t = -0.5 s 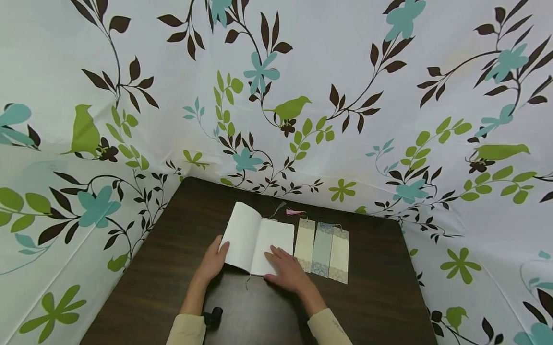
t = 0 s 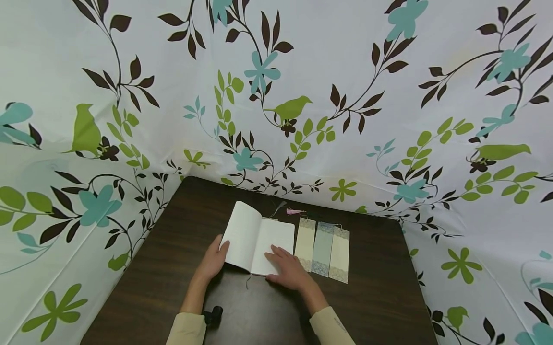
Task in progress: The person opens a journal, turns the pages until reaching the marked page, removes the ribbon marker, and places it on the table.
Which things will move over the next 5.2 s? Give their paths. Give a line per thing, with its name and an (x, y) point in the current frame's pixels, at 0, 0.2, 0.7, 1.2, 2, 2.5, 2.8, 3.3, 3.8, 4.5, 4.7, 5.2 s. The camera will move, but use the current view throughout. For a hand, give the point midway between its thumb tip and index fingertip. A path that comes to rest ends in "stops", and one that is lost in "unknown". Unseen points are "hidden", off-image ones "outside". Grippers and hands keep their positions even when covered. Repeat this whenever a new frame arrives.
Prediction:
right hand: (263, 268) (263, 268) (264, 269) (270, 278) (280, 247) (252, 261) (245, 267) (248, 266) (264, 268) (267, 271) (271, 273) (284, 252)

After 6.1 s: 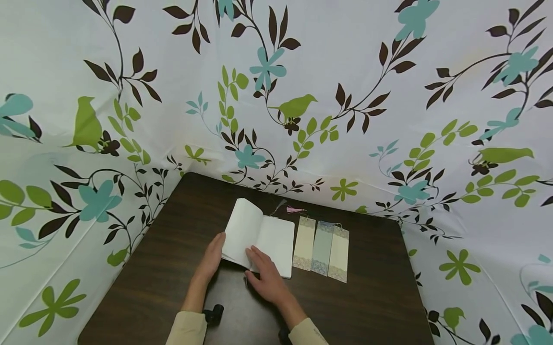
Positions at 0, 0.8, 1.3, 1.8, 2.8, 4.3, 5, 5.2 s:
right hand: (242, 264) (255, 265) (261, 268) (263, 270) (277, 251) (245, 262) (261, 257) (266, 254)

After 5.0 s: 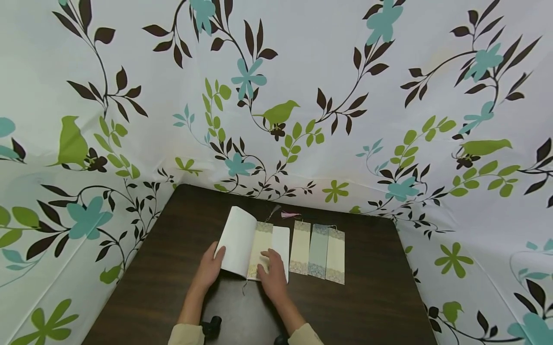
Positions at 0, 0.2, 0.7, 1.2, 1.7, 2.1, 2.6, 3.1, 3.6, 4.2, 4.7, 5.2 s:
cream bookmark with gray tassel: (260, 249) (260, 249) (258, 251) (258, 251) (258, 250) (266, 245) (301, 241) (335, 248) (351, 256) stops
left hand: (216, 246) (216, 245) (216, 246) (214, 246) (215, 246) (215, 246) (215, 246) (215, 245) (216, 246) (216, 245) (218, 245) (234, 242)
right hand: (256, 263) (261, 259) (264, 258) (259, 257) (261, 262) (272, 260) (310, 254) (346, 261) (362, 271) stops

